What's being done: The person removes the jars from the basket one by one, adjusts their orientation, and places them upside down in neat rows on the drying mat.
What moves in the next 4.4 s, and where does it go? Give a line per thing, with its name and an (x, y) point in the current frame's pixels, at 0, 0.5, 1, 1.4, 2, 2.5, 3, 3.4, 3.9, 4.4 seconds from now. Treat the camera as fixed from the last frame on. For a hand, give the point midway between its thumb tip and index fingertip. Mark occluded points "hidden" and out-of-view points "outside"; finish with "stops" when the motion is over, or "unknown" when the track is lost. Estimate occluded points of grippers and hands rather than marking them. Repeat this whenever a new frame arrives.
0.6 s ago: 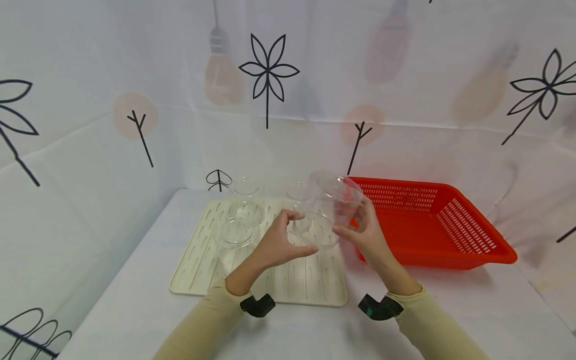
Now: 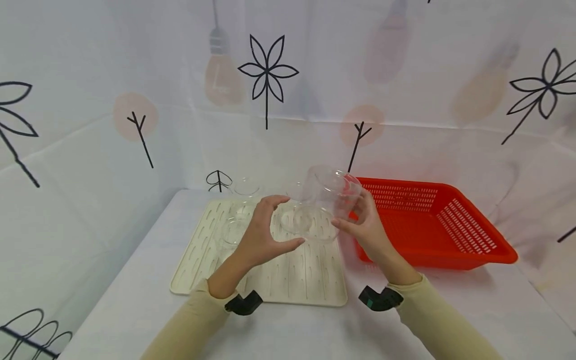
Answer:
clear glass jar: (326, 204) (324, 202) (320, 207) (310, 224) (302, 241) (300, 249) stops
left hand: (304, 220) (264, 218) (224, 232) (209, 248) (204, 265) (203, 272) stops
right hand: (348, 202) (345, 201) (336, 208) (326, 217) (321, 233) (319, 244) (316, 247) (315, 246) (324, 240) (343, 227)

